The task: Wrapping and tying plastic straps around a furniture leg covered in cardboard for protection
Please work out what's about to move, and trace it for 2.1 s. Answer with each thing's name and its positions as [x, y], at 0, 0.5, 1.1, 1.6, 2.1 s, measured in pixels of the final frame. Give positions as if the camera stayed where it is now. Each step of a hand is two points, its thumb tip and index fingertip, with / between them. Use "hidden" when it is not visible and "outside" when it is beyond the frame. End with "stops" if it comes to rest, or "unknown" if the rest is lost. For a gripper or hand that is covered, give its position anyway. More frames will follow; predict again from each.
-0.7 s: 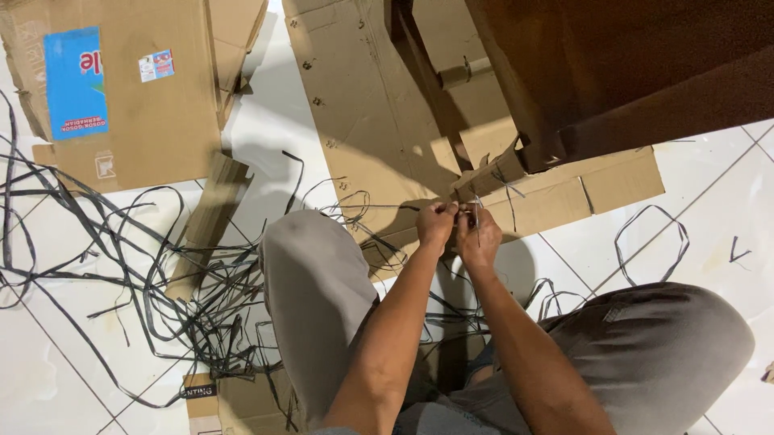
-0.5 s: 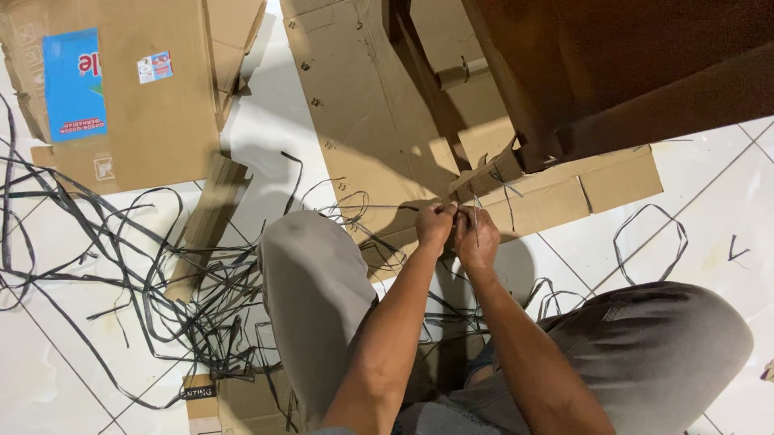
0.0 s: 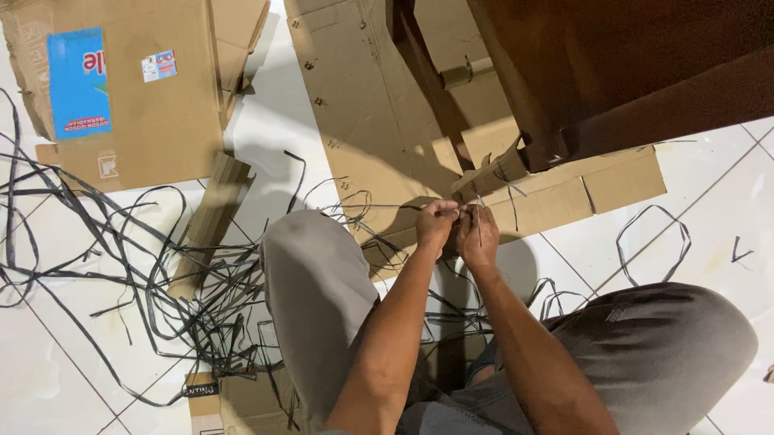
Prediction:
left hand: [456, 212]/[456, 206] [455, 210]/[457, 208] [445, 197]/[447, 199] [451, 195]/[449, 194] [457, 204]/[457, 200]

